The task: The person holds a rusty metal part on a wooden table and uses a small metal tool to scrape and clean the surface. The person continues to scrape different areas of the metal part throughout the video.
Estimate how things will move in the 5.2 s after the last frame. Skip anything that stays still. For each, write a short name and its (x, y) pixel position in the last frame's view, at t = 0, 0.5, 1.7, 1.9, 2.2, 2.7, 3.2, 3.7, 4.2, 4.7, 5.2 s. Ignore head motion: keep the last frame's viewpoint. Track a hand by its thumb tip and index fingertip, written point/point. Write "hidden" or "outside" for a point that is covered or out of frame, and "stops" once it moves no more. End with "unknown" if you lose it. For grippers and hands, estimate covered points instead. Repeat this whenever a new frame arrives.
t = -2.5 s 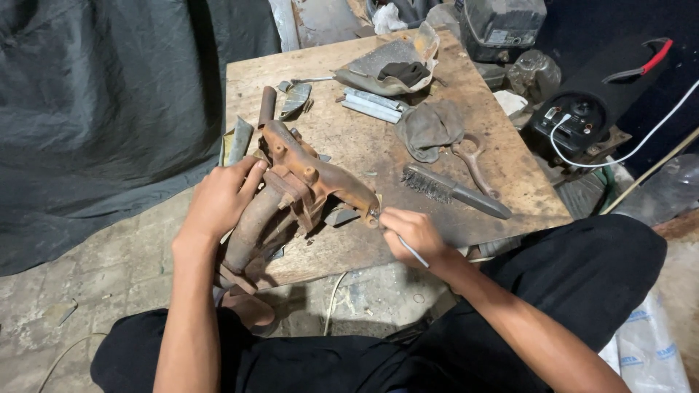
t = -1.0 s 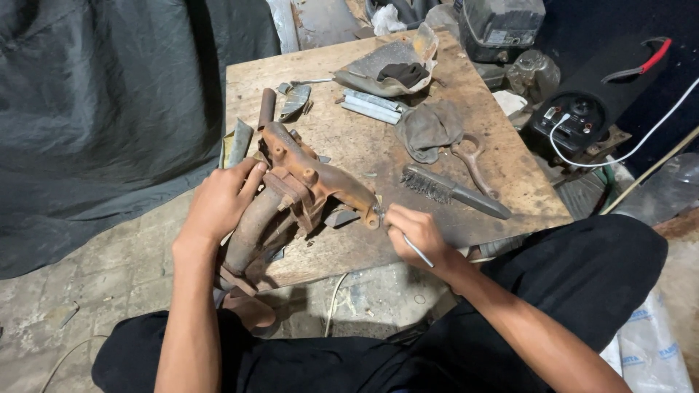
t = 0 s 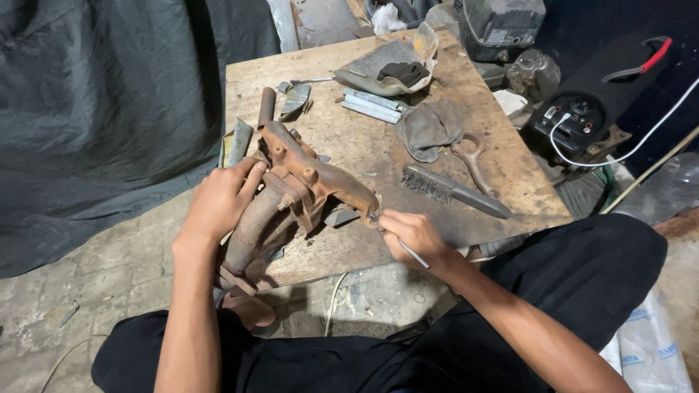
left hand: (259, 167)/(261, 174) (259, 168)/(261, 175) (259, 167)/(262, 173) (259, 169)/(261, 175) (260, 169)/(261, 177) (259, 169)/(262, 177) (259, 169)/(261, 173) (259, 168)/(261, 172) (257, 166)/(258, 172) (262, 171)/(266, 157) (267, 173)/(272, 160)
right hand: (389, 226)/(382, 234) (390, 227)/(383, 236) (386, 229)/(378, 235) (385, 230)/(377, 235) (385, 230)/(379, 239) (384, 230)/(376, 236) (387, 228)/(377, 234) (395, 222)/(384, 226) (379, 227)/(379, 223) stops

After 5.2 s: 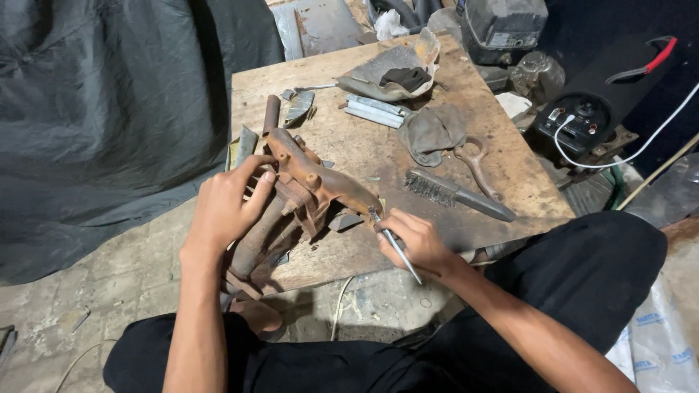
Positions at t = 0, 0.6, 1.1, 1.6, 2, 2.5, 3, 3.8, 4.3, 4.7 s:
thin metal scraping tool: (396, 247) (398, 243) (395, 243) (409, 221) (419, 217) (413, 224) (416, 224) (417, 223) (410, 228) (411, 230)
right hand: (378, 234)/(379, 231) (379, 229)/(380, 236) (376, 229)/(381, 237) (399, 197)/(402, 220) (414, 191)/(409, 218) (403, 201)/(404, 223) (409, 200)/(405, 220) (408, 197)/(402, 221) (395, 205)/(400, 227) (398, 207)/(398, 226)

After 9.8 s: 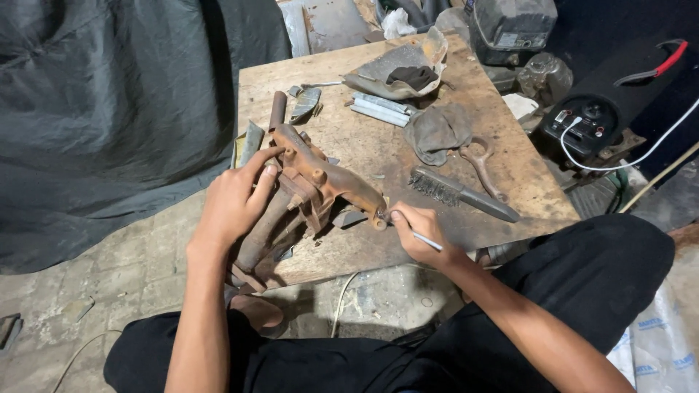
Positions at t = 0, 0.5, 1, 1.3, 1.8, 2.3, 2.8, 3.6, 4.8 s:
right hand: (395, 209)/(391, 224) (399, 205)/(392, 221) (399, 203)/(403, 226) (388, 210)/(400, 232) (390, 209)/(397, 231) (388, 212)/(393, 229) (383, 220)/(386, 232) (386, 212)/(391, 228) (379, 228)/(383, 232)

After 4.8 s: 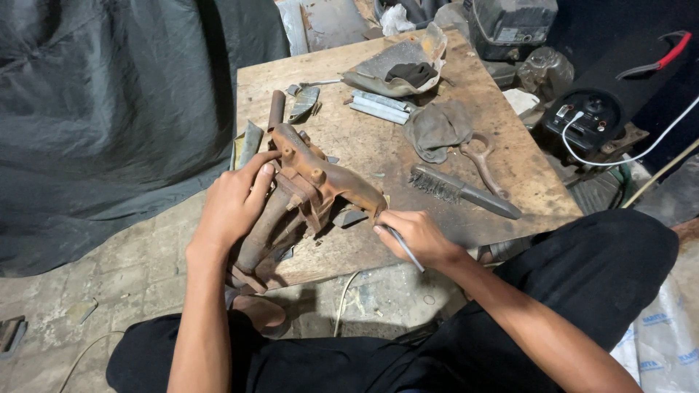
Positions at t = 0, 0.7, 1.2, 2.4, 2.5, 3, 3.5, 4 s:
thin metal scraping tool: (401, 242) (409, 236) (414, 231) (413, 231) (408, 234) (411, 234) (409, 236) (405, 240)
right hand: (378, 227)/(381, 231) (393, 221)/(389, 233) (400, 211)/(393, 225) (399, 211)/(394, 226) (394, 219)/(384, 228) (397, 214)/(390, 228) (394, 218)/(385, 228) (389, 223)/(385, 235)

